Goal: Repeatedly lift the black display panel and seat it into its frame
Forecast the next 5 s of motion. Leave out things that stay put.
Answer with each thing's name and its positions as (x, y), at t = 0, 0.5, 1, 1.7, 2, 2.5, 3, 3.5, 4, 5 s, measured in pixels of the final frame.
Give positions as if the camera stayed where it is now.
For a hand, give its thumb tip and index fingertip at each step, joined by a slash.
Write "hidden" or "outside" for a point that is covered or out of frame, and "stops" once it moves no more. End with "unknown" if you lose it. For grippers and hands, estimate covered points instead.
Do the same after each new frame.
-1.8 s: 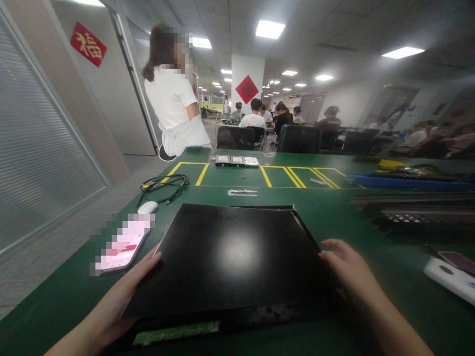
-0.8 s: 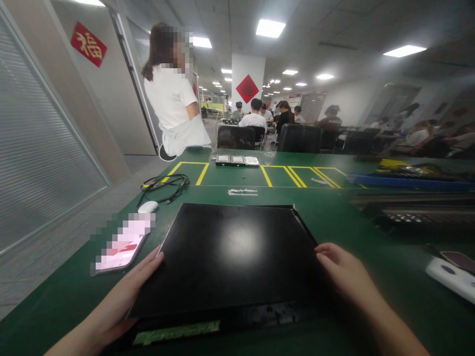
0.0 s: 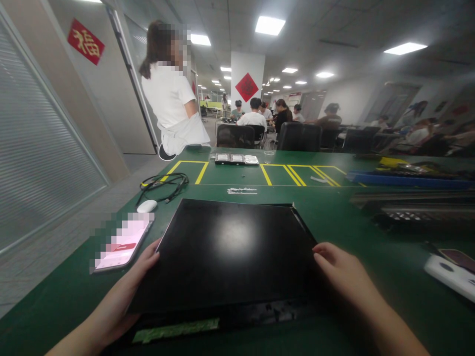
left hand: (164, 245)/(169, 237) (168, 249)/(168, 239) (171, 249)/(169, 240) (177, 254)/(172, 239) (177, 256)/(171, 240) (172, 253)/(171, 238) (172, 257)/(172, 244) (170, 265)/(170, 249) (169, 267)/(169, 251) (170, 294)/(184, 261)

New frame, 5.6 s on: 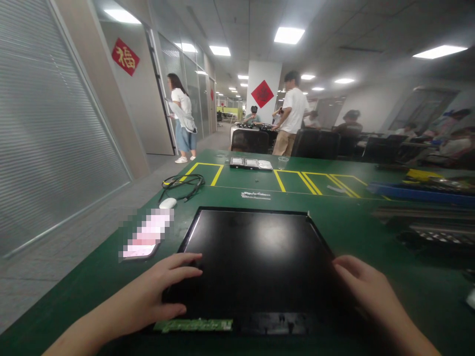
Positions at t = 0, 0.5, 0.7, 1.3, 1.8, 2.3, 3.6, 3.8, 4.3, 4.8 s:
left hand: (176, 306)/(203, 274) (186, 285)/(201, 264) (183, 267)/(195, 253) (171, 270)/(194, 255) (168, 272)/(191, 263) (173, 266)/(191, 251) (181, 254)/(182, 245) (180, 255)/(181, 240) (185, 255)/(180, 240) (186, 256)/(189, 242)

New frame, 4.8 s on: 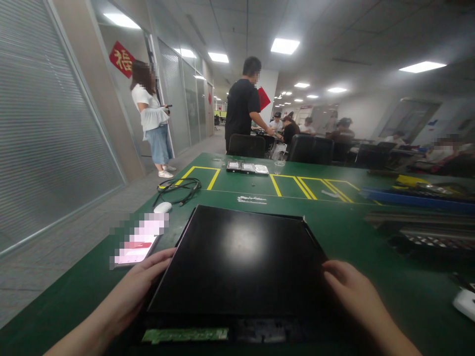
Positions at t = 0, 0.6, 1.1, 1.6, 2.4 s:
black display panel: (244, 258) (243, 258) (244, 258) (243, 255) (251, 248)
left hand: (180, 263)/(184, 248) (181, 260)/(183, 250) (183, 258)/(185, 249) (179, 258)/(182, 239) (167, 251)/(171, 231)
right hand: (327, 270)/(322, 269) (326, 270)/(322, 268) (326, 271)/(321, 269) (325, 269)/(322, 260) (345, 257)/(334, 248)

